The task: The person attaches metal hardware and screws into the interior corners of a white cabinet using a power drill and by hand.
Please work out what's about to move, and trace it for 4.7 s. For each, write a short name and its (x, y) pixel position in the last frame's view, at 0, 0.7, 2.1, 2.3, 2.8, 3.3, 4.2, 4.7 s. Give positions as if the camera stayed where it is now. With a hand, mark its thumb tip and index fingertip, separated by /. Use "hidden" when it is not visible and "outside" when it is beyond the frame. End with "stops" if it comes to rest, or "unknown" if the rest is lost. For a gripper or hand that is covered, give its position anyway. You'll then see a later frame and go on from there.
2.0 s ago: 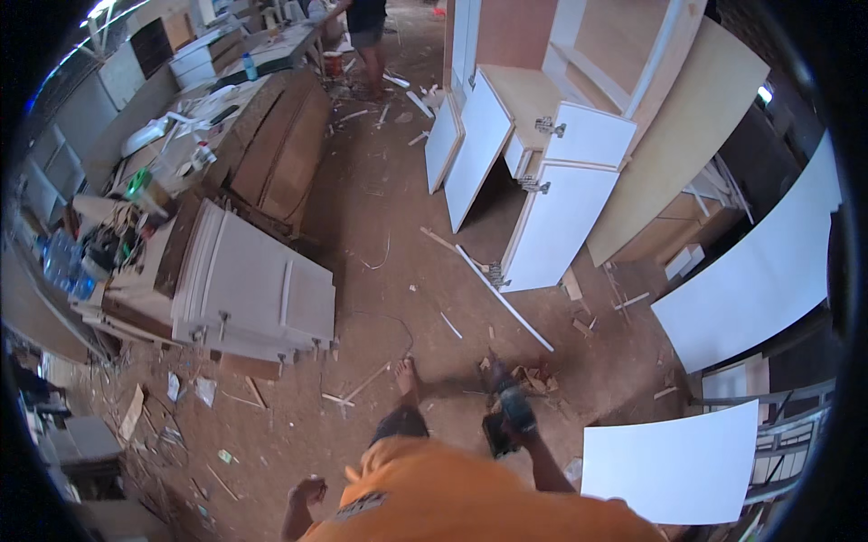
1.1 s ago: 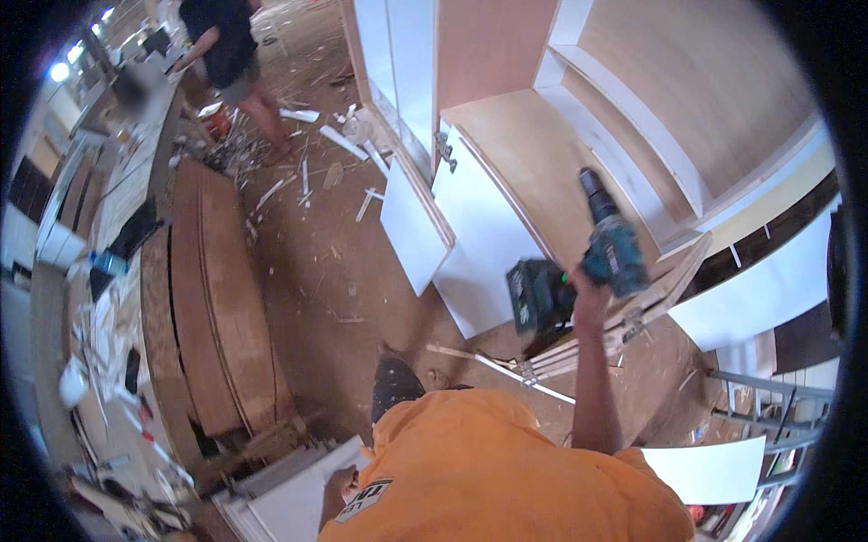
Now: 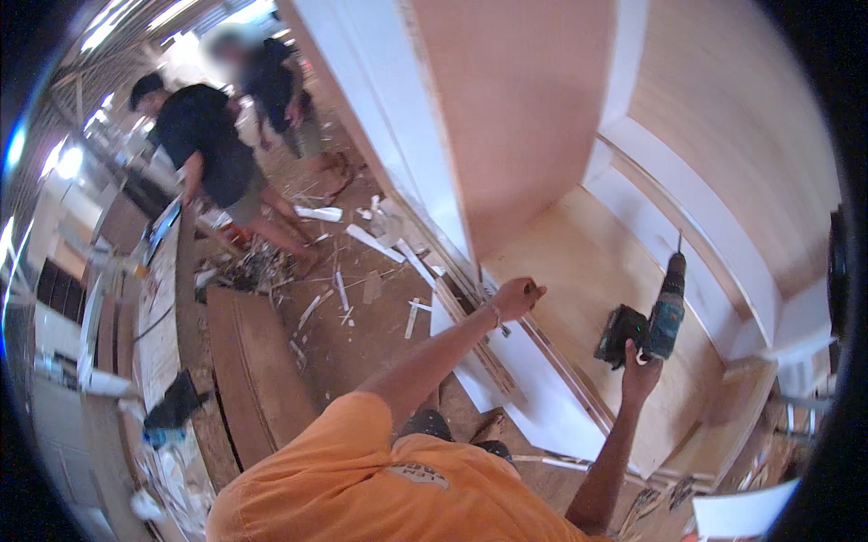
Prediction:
handful of small metal brackets: (532, 290) (544, 258) stops
handful of screws: hidden hidden hidden (572, 325) (577, 325) (576, 310) (573, 290) (573, 290)
left hand: (540, 295)/(533, 299) (531, 270)/(544, 246) (559, 320)/(555, 329) (578, 312)/(576, 320) (574, 321)/(569, 320) (555, 303)/(553, 309) (524, 327)/(518, 325) (554, 297)/(560, 295)
right hand: (632, 346)/(643, 350) (570, 303)/(570, 297) (558, 329)/(561, 328) (581, 326)/(572, 329) (583, 327)/(584, 322) (566, 319)/(568, 318) (532, 443)/(536, 446) (619, 331)/(637, 319)

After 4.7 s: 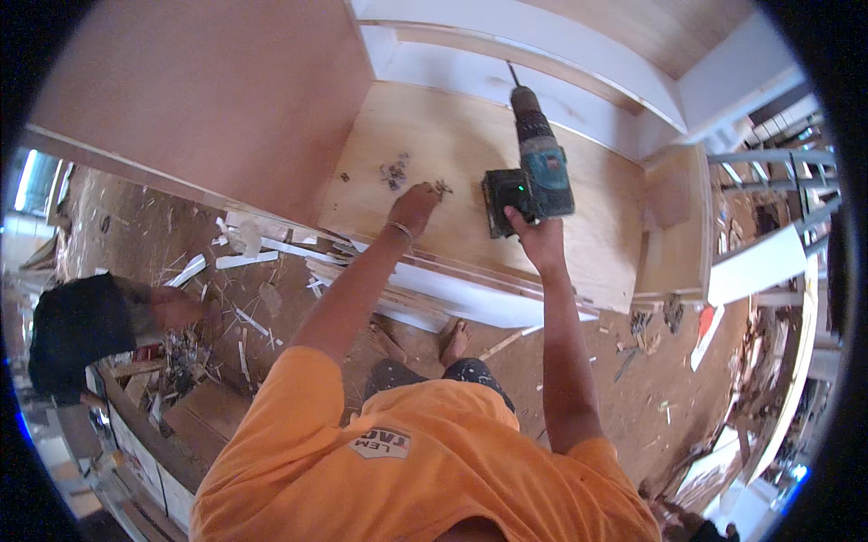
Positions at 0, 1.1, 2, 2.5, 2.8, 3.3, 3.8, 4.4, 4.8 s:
teal cordless drill: (542, 176) (379, 433) (440, 411) (464, 398) (474, 426) (396, 429) (228, 358) (176, 300) (216, 264)
small metal bracket: (345, 176) (345, 176) (345, 176) (345, 176) (332, 199) (304, 258) (156, 248) (137, 223) (158, 200)
small screw: hidden (301, 283) (369, 288) (412, 242) (474, 252) (361, 273) (220, 236) (185, 217) (202, 202)
left hand: (431, 203)/(436, 198) (285, 271)/(304, 278) (355, 276)/(374, 272) (386, 282)/(408, 285) (343, 172)/(344, 167) (300, 254)/(304, 250) (154, 254)/(159, 244) (138, 228)/(140, 220) (155, 202)/(161, 198)
right hand: (514, 206)/(528, 184) (387, 425)/(417, 401) (413, 409)/(436, 387) (434, 398)/(457, 376) (449, 418)/(468, 397) (389, 425)/(413, 407) (255, 376)/(284, 345) (219, 325)/(223, 306) (247, 299)/(251, 281)

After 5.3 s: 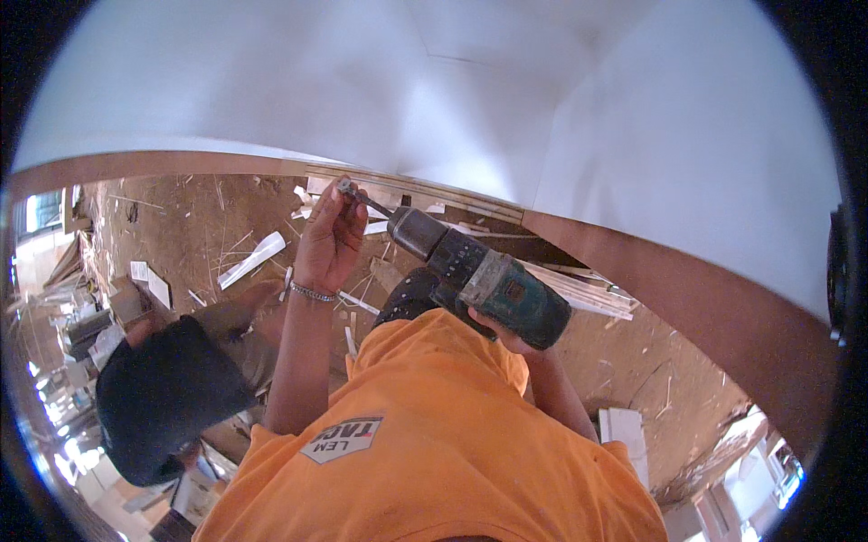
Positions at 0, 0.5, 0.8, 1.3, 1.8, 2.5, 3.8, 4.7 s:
teal cordless drill: (488, 282) (471, 211) (464, 203) (468, 203) (464, 197) (464, 195) (458, 197) (449, 195)
small metal bracket: (345, 186) (386, 161) (369, 162) (365, 165) (358, 158) (352, 157) (344, 156) (335, 150)
small screw: (354, 192) (391, 164) (372, 168) (370, 169) (363, 168) (356, 168) (345, 172) (335, 169)
left hand: (333, 194)/(346, 181) (380, 166)/(385, 161) (366, 171)/(371, 163) (362, 173)/(366, 163) (354, 165)/(360, 156) (349, 166)/(354, 155) (341, 169)/(348, 162) (333, 163)/(340, 158)
right hand: (471, 311)/(481, 281) (458, 231)/(452, 229) (452, 224)/(447, 221) (454, 225)/(450, 223) (447, 220)/(447, 218) (446, 220)/(447, 216) (443, 221)/(447, 219) (435, 214)/(441, 204)

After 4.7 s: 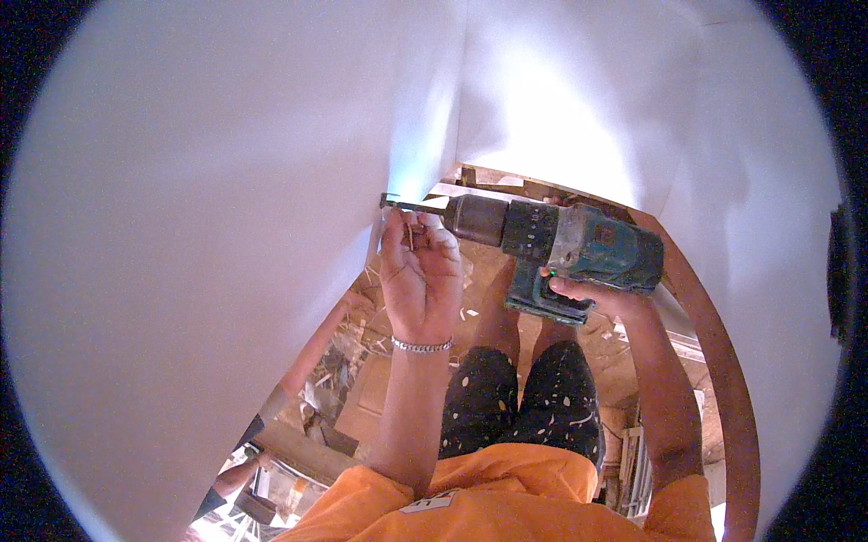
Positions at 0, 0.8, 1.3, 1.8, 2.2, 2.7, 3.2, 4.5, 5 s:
teal cordless drill: (570, 244) (563, 237) (561, 236) (598, 339) (608, 381) (594, 435) (580, 498) (679, 527) (679, 538)
small metal bracket: (385, 202) (367, 197) (364, 196) (370, 204) (375, 210) (380, 218) stops
small screw: hidden hidden hidden hidden hidden hidden hidden (729, 471) (694, 529)
left hand: (387, 222)/(396, 213) (376, 215)/(380, 193) (361, 213)/(373, 187) (327, 247)/(350, 213) (352, 234)/(369, 205) (438, 300)/(446, 274) (569, 495)/(566, 482) (727, 476)/(733, 462) (693, 531)/(701, 525)
right hand: (553, 283)/(556, 251) (543, 282)/(548, 267) (541, 283)/(548, 263) (566, 363)/(577, 338) (582, 398)/(594, 375) (575, 450)/(587, 435) (573, 510)/(590, 494) (665, 530)/(675, 525) (660, 540)/(674, 535)

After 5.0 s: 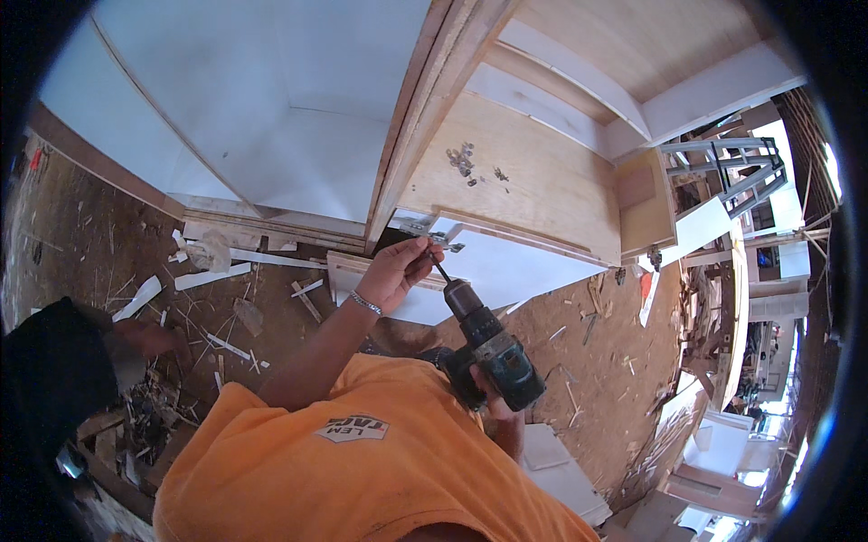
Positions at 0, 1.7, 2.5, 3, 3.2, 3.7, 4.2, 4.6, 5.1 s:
teal cordless drill: (494, 356) (583, 362) (472, 346) (348, 341) (324, 320) (299, 248) (278, 223) (276, 204) (319, 130)
small metal bracket: hidden (465, 140) (338, 297) (185, 310) (159, 290) (162, 190) (183, 141) (208, 122) (273, 94)
small screw: (433, 256) (556, 273) (373, 305) (216, 304) (197, 283) (187, 196) (202, 156) (223, 138) (278, 97)
left hand: (419, 242)/(432, 246) (464, 141)/(459, 139) (327, 293)/(322, 297) (184, 320)/(181, 308) (159, 297)/(160, 285) (160, 195)/(161, 190) (176, 147)/(181, 143) (196, 117)/(207, 122) (266, 95)/(273, 96)
right hand: (471, 372)/(481, 355) (569, 369)/(569, 360) (466, 366)/(465, 345) (339, 375)/(340, 342) (314, 353)/(315, 323) (280, 276)/(289, 252) (253, 256)/(259, 230) (246, 224)/(259, 214) (301, 141)/(303, 143)

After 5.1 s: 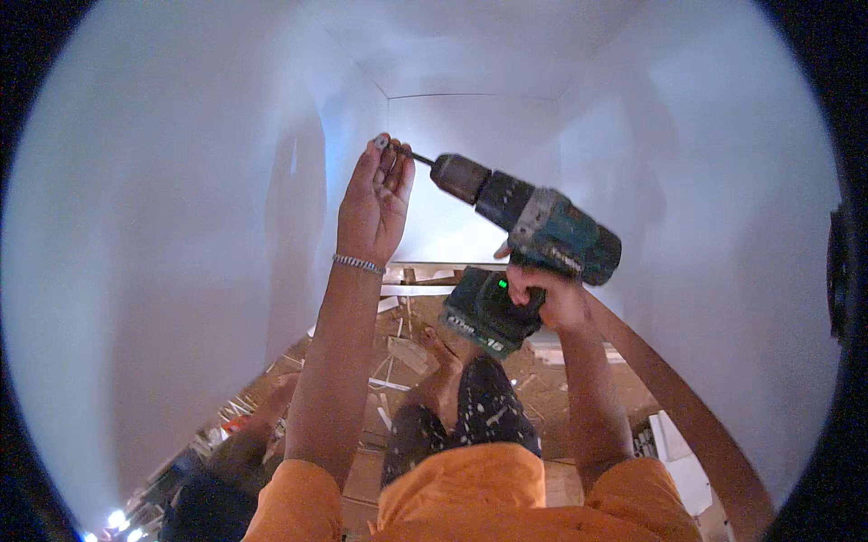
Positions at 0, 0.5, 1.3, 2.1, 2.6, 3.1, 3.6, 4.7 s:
teal cordless drill: (536, 233) (466, 80) (463, 78) (461, 77) (461, 79) (464, 83) (462, 82) (457, 77)
small metal bracket: (382, 141) (348, 67) (343, 74) (353, 72) (348, 79) hidden hidden (340, 76)
small screw: (400, 149) (360, 65) (355, 74) hidden hidden hidden hidden hidden
left hand: (368, 152)/(384, 145) (342, 74)/(349, 67) (350, 84)/(352, 71) (342, 71)/(350, 69) (349, 85)/(354, 79) (368, 95)/(359, 71) (346, 78)/(355, 66) (336, 72)/(359, 57)
right hand: (512, 278)/(503, 256) (459, 107)/(449, 106) (462, 106)/(451, 105) (457, 103)/(456, 104) (452, 106)/(452, 107) (452, 109)/(449, 112) (449, 107)/(442, 110) (444, 106)/(446, 108)

